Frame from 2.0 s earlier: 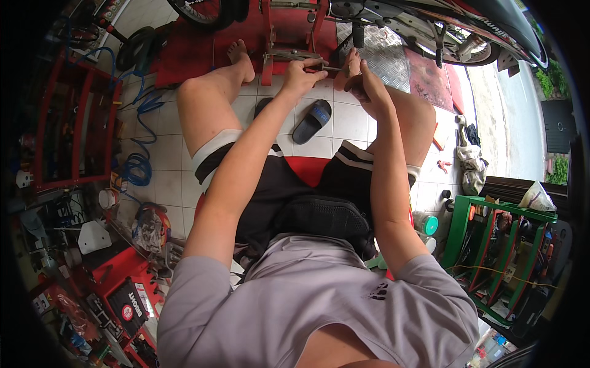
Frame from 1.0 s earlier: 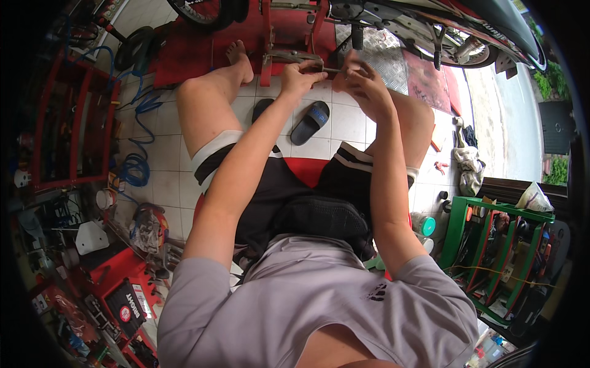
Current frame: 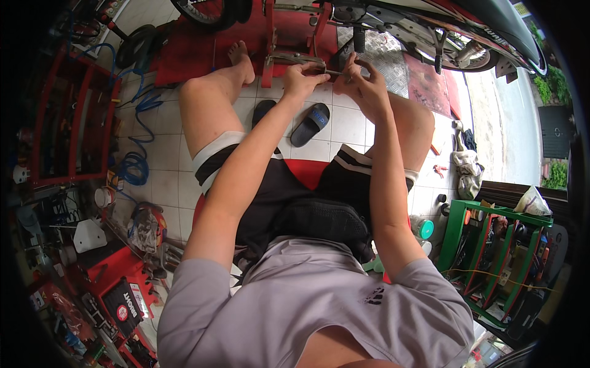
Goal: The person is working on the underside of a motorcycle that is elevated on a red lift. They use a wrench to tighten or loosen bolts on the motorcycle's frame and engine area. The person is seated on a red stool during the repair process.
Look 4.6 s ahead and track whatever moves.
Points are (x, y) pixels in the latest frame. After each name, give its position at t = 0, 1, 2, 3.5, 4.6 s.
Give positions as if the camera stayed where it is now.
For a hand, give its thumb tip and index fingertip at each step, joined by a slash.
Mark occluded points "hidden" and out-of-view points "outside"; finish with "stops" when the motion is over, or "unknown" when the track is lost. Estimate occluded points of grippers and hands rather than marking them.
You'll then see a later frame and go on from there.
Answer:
right hand: (351, 73)/(353, 62) (349, 71)/(353, 61) (350, 69)/(349, 62) (350, 75)/(346, 80) (358, 64)/(323, 72)

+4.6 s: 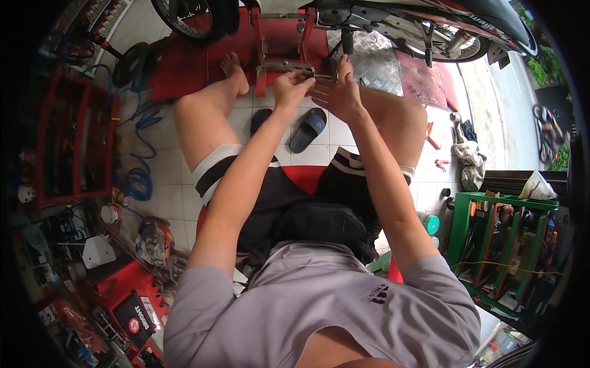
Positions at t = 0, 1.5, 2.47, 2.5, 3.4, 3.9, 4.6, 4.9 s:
left hand: (313, 78)/(310, 74) (304, 76)/(305, 83) (302, 75)/(306, 85) (302, 75)/(305, 84) (304, 75)/(307, 83) (309, 77)/(308, 80) (306, 64)/(317, 73) (307, 64)/(317, 75)
right hand: (348, 66)/(314, 77) (346, 67)/(321, 74) (345, 66)/(325, 74) (344, 66)/(324, 74) (344, 67)/(323, 73) (338, 67)/(319, 76) (344, 80)/(333, 97) (336, 84)/(331, 81)

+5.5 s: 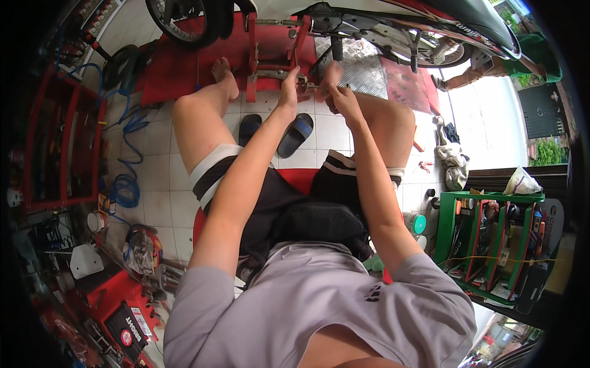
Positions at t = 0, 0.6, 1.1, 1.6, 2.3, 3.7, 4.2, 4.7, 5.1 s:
left hand: (295, 67)/(311, 78) (291, 67)/(309, 79) (291, 68)/(310, 78) (284, 68)/(303, 75) (282, 67)/(302, 76) stops
right hand: (327, 87)/(324, 95) (330, 78)/(322, 84) (329, 82)/(323, 96) (327, 85)/(325, 98) (324, 88)/(327, 75) (324, 88)/(330, 74) stops

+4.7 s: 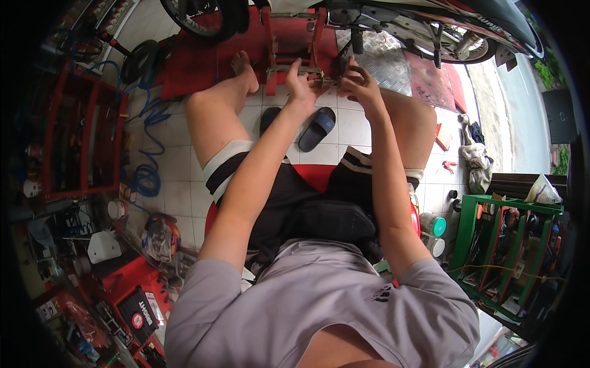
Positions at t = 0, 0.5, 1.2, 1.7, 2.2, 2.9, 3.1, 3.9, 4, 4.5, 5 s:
left hand: (297, 59)/(320, 68) (296, 58)/(319, 67) (298, 59)/(323, 68) (297, 58)/(320, 68) (296, 58)/(320, 68) (308, 58)/(331, 69) (291, 59)/(314, 66) (300, 61)/(318, 69) (303, 67)/(317, 69) (311, 74)/(315, 73) (313, 73)/(315, 71)
right hand: (346, 76)/(349, 67) (337, 83)/(348, 64) (341, 79)/(345, 72) (332, 171)/(336, 134) (356, 258)/(366, 241) (500, 132)/(512, 132) (542, 122)/(548, 122) (461, 71)/(467, 52) (387, 63)/(392, 44) (338, 91)/(329, 84) (345, 78)/(340, 88)

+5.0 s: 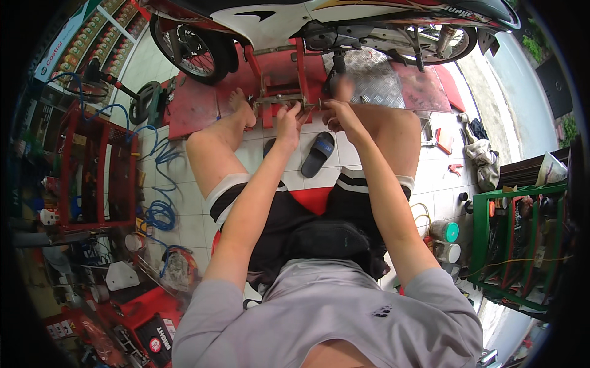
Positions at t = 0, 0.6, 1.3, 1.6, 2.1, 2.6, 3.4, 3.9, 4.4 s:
right hand: (328, 102)/(325, 112) (333, 95)/(330, 115) (330, 95)/(331, 114) (332, 94)/(329, 114) (334, 92)/(323, 109) (334, 92)/(327, 114) (331, 94)/(323, 101) (333, 96)/(325, 115) (403, 25)/(394, 27)

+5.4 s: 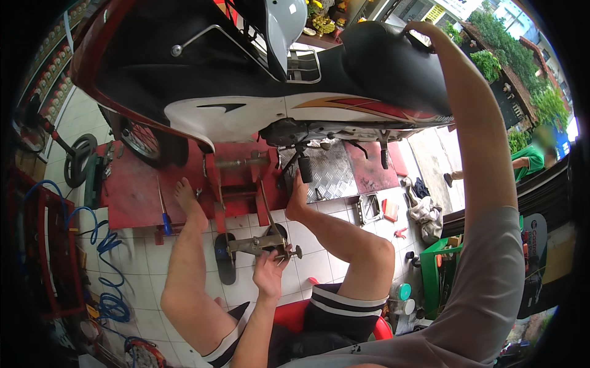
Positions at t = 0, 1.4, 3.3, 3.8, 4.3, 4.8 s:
metal clamp screw with round knob: (291, 252) (292, 237) (287, 243) stops
black smartphone: (418, 39) (307, 295) (290, 323) stops
left hand: (260, 252)/(276, 241) (261, 218)/(276, 217) (253, 234)/(269, 224) stops
right hand: (404, 30)/(410, 33) (297, 294)/(315, 259) (308, 231)/(302, 221) (308, 230)/(301, 217) (309, 230)/(302, 217) (309, 230)/(300, 222)

